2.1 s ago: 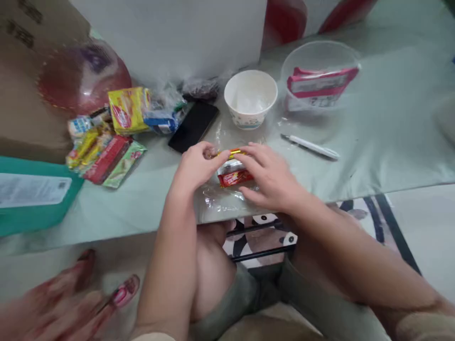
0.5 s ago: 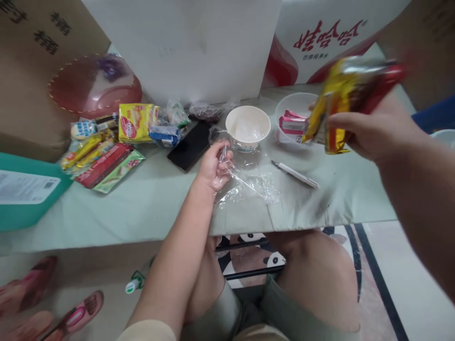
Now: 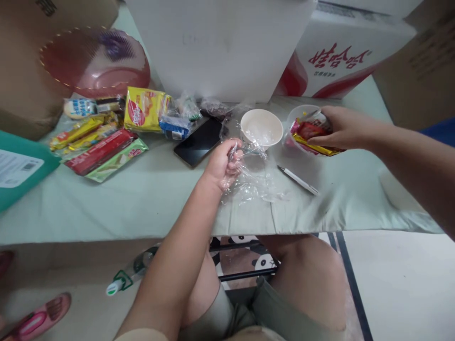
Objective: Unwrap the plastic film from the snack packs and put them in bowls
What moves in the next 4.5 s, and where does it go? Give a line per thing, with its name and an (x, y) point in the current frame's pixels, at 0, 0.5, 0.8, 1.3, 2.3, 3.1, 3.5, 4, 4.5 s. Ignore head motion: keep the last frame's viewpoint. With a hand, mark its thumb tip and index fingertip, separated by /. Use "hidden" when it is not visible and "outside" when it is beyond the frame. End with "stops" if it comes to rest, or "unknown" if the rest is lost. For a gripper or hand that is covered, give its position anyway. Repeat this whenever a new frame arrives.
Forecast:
bunch of red and yellow snack bars: (314, 134) (305, 135) (313, 131) (314, 130) (317, 133) (303, 131) (315, 136) stops
clear plastic film sheet: (250, 172) (252, 175) (251, 176) (252, 174) (255, 175) (253, 179) (255, 188) (237, 185) (238, 176)
left hand: (241, 143)/(237, 147) (242, 144)/(240, 148) (242, 144)/(240, 148) (243, 144)/(241, 148) (243, 146)/(241, 149) (243, 145)/(242, 149) (249, 142)/(248, 149) (220, 151)/(224, 157) (204, 150)/(206, 152)
right hand: (306, 142)/(312, 127) (304, 148)/(300, 124) (317, 137)/(317, 116) (318, 119)/(319, 107) (320, 123)/(339, 118) (306, 137)/(305, 120) (304, 145)/(303, 127) (275, 174)/(272, 175) (266, 195)/(266, 175)

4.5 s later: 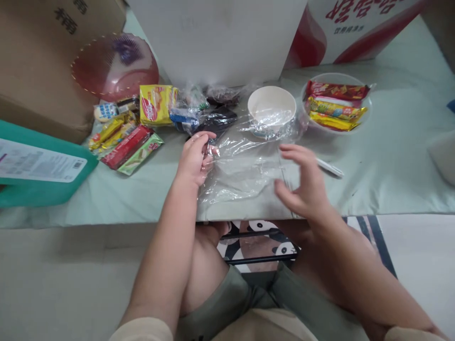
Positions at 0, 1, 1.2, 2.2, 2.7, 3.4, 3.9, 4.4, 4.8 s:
clear plastic film sheet: (247, 159) (251, 166) (246, 164) (259, 169) (268, 159) (272, 174) (270, 177) (259, 182) (258, 173)
left hand: (210, 135)/(213, 137) (210, 134)/(210, 136) (209, 134)/(212, 134) (208, 129)/(209, 133) (209, 129)/(211, 131) (260, 193)/(255, 166) (220, 177)/(224, 179) (213, 163)/(210, 171) (220, 173)/(210, 168)
right hand: (277, 176)/(275, 154) (283, 195)/(300, 159) (273, 200)/(270, 177) unknown

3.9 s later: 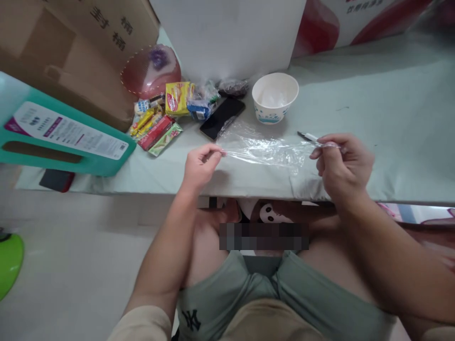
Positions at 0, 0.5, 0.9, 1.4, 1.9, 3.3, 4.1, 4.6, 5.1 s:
clear plastic film sheet: (264, 152) (256, 157) (256, 151) (254, 141) (259, 145) (282, 185) (272, 169) (277, 166) (261, 165)
left hand: (222, 152)/(226, 155) (217, 140)/(214, 147) (222, 149)/(216, 148) (216, 127)/(211, 124) (223, 135)/(217, 125) (235, 148)/(248, 139) (248, 139)/(242, 143) (245, 133)/(250, 133) (239, 131)/(247, 134)
right hand: (325, 140)/(316, 142) (315, 149)/(305, 148) (300, 139)/(293, 147) (302, 129)/(292, 148) (301, 142)/(305, 132) (269, 148)/(273, 154) (279, 145)/(291, 117) (287, 145)/(286, 147) (284, 150)/(277, 157)

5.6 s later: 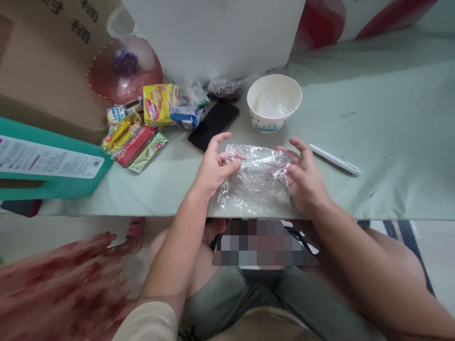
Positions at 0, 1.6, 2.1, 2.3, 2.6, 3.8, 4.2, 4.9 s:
clear plastic film sheet: (255, 178) (202, 167) (203, 158) (199, 159) (201, 159) (244, 157) (241, 162) (261, 173)
pink translucent scalloped bowl: (125, 70) (108, 79) (100, 77) (94, 75) (89, 73) (379, 79) (374, 91) (374, 91)
left hand: (246, 161)/(231, 134) (188, 170)/(194, 170) (188, 164)/(192, 162) (184, 163)/(189, 161) (185, 164)/(190, 163) (224, 160)/(211, 161) (223, 165)/(209, 164) (240, 166)/(230, 159)
right hand: (282, 162)/(288, 140) (133, 84)/(141, 91) unknown

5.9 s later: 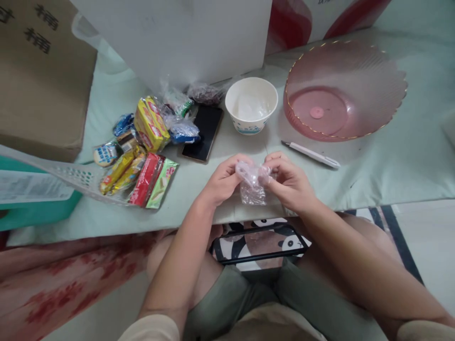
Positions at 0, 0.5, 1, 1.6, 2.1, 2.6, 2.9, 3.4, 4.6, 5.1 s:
clear plastic film sheet: (253, 181) (260, 172) (271, 102) hidden hidden hidden hidden hidden hidden hidden
white utility knife: (311, 154) (311, 154) (311, 154) (311, 154) (311, 154) (311, 154) (289, 159) (294, 184) (259, 182) (293, 150)
bunch of blue snack packs: (183, 132) (183, 132) (183, 132) (183, 132) (203, 106) (229, 164) (236, 156) (237, 155) (222, 146) (229, 161)
clear plastic film wrapper: hidden hidden hidden hidden (192, 101) (231, 168) (240, 159) (238, 157) (227, 148) (233, 159)
left hand: (257, 172)/(253, 172) (257, 180)/(256, 175) (230, 161)/(226, 156) (202, 159)/(203, 159) (192, 156)/(194, 158) (238, 167)/(225, 150) (241, 164)/(226, 142) (245, 166)/(227, 143) (228, 162)/(208, 137) (235, 157)/(221, 155)
right hand: (260, 178)/(259, 175) (258, 176)/(261, 153) (268, 117)/(270, 117) (203, 111)/(211, 96) (204, 129)/(192, 97) (286, 167)/(288, 152) (295, 165)/(290, 159) (279, 169)/(275, 168) (261, 180)/(255, 193) (298, 154)/(295, 145)

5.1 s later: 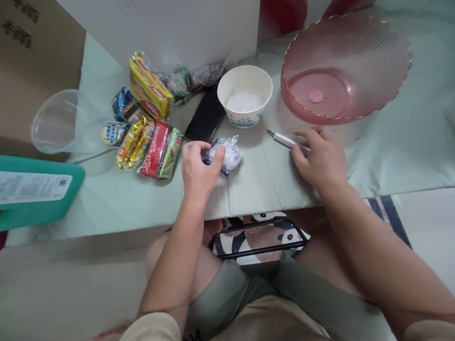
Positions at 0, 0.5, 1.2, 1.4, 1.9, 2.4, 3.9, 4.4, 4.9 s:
bunch of blue snack packs: (223, 155) (246, 164) (244, 153) (244, 155) (250, 157) (248, 161) (289, 129) (331, 87) (326, 79)
clear plastic film wrapper: (226, 153) (235, 161) (241, 152) (239, 156) (236, 157) (237, 179) (222, 162) (234, 165) (223, 178)
left hand: (228, 151)/(213, 149) (220, 150)/(217, 159) (199, 140)/(203, 145) (219, 150)/(211, 147) (197, 142)/(197, 150) (227, 174)/(227, 160) (181, 146)/(176, 166) (189, 150)/(182, 168) (180, 160)/(182, 175)
right hand: (293, 146)/(291, 137) (247, 179)/(244, 154) (294, 153)/(292, 142) (271, 158)/(267, 149) (288, 166)/(287, 167) (268, 178)/(257, 180) (293, 132)/(286, 106) (321, 97)/(343, 65) (265, 172)/(257, 145)

